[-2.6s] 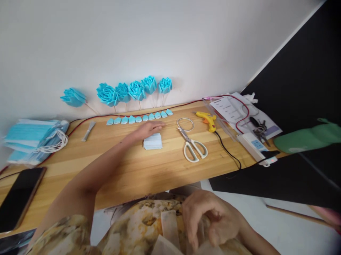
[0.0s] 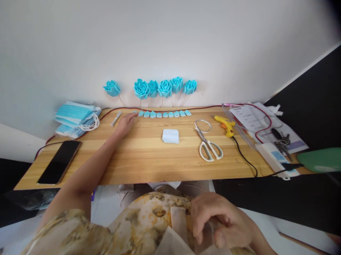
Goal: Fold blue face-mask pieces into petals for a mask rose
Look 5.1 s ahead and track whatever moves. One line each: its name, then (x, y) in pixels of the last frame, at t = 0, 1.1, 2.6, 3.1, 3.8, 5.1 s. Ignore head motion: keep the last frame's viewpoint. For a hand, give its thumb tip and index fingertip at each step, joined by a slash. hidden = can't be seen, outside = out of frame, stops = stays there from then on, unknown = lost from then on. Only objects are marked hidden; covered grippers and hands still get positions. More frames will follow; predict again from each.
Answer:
blue and white face-mask piece: (170, 135) (170, 135) (170, 134) (169, 134) (181, 127) (164, 125)
left hand: (134, 118)/(138, 114) (141, 123)/(145, 120) (165, 138)/(168, 131) (163, 134)/(168, 129) (169, 143)/(173, 143) (163, 126)/(165, 124)
right hand: outside/(193, 242) (211, 235)/(194, 223) (172, 136)/(172, 139) (174, 134)/(170, 137) (185, 125)/(184, 127) (171, 128)/(169, 129)

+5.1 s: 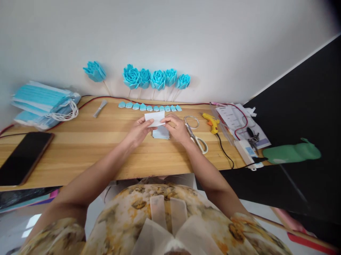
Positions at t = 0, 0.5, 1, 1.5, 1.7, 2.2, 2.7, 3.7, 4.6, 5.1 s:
left hand: (154, 120)/(156, 118) (156, 122)/(156, 120) (154, 117)/(157, 117) (157, 123)/(155, 114) (156, 123)/(155, 115) (156, 122)/(151, 108) (159, 123)/(155, 131) (156, 121)/(153, 129) stops
right hand: (163, 122)/(160, 123) (161, 124)/(162, 125) (162, 123)/(164, 125) (162, 123)/(164, 125) (161, 124)/(163, 119) (158, 128)/(157, 119) (159, 127)/(158, 119) (158, 128)/(156, 120) (164, 125)/(163, 111) (161, 128)/(155, 129)

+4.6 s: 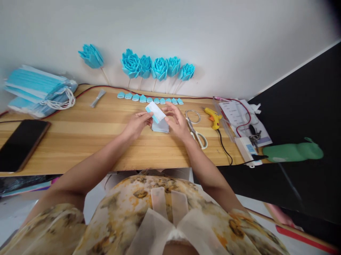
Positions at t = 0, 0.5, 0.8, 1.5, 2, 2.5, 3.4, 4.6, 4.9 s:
blue and white face-mask piece: (155, 112) (156, 112) (155, 112) (157, 113) (159, 112) (160, 114) (160, 121) stops
left hand: (154, 114)/(152, 120) (156, 116)/(154, 120) (157, 116)/(153, 123) (159, 118)/(157, 124) (159, 119)/(156, 123) (157, 116)/(156, 120) (160, 120)/(158, 123) (160, 118)/(155, 123) (157, 117)/(155, 121)
right hand: (165, 118)/(164, 103) (161, 122)/(155, 122) (159, 121)/(157, 121) (161, 118)/(163, 118) (162, 117)/(163, 107) (158, 120)/(160, 107) (160, 118)/(161, 116) (163, 122)/(160, 122) (165, 114)/(159, 115)

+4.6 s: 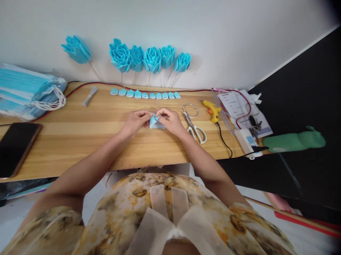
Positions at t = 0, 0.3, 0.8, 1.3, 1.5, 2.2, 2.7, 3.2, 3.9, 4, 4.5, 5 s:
blue and white face-mask piece: (154, 119) (155, 117) (155, 117) (158, 112) (156, 112) (152, 110) (153, 110) (155, 112) (152, 110) (153, 111) (153, 113) (156, 113)
right hand: (159, 118)/(157, 118) (161, 110)/(155, 110) (155, 117)/(156, 119) (159, 112)/(163, 117) (156, 114)/(162, 119) (157, 114)/(157, 114) (158, 114)/(158, 115) (160, 111)/(159, 113) (156, 115)/(157, 116) (156, 115)/(156, 116) (157, 116)/(157, 117) (158, 116)/(157, 109)

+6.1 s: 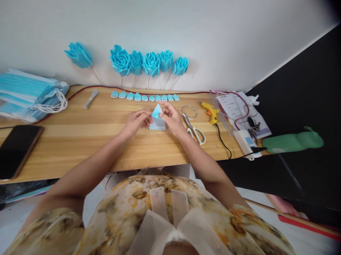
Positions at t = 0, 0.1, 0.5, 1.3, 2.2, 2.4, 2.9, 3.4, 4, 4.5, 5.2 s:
blue and white face-mask piece: (157, 112) (156, 112) (154, 114) (151, 113) (152, 113) (152, 113) (154, 113) (153, 115) (153, 119) (151, 118) (152, 115)
left hand: (152, 114)/(151, 119) (153, 114)/(151, 120) (155, 117)/(151, 121) (153, 114)/(148, 118) (153, 115)/(149, 120) (154, 116)/(149, 120) (155, 116)/(151, 120) (155, 119)/(150, 122) (156, 121)/(151, 124) (155, 118)/(151, 122) (155, 117)/(151, 121)
right hand: (159, 114)/(158, 103) (158, 114)/(157, 103) (156, 116)/(154, 105) (161, 113)/(157, 104) (153, 118)/(156, 119) (154, 117)/(157, 118) (155, 118)/(157, 117) (155, 116)/(156, 117) (156, 115)/(153, 117) (157, 116)/(149, 116) (161, 111)/(154, 107)

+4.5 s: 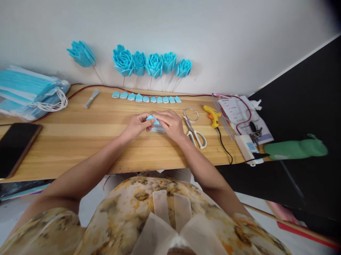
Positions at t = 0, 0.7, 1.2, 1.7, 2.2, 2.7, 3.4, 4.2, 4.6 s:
right hand: (159, 118)/(150, 118) (162, 113)/(155, 109) (156, 119)/(157, 119) (158, 118)/(153, 119) (160, 117)/(152, 118) (161, 114)/(154, 111) (156, 119)/(159, 122) stops

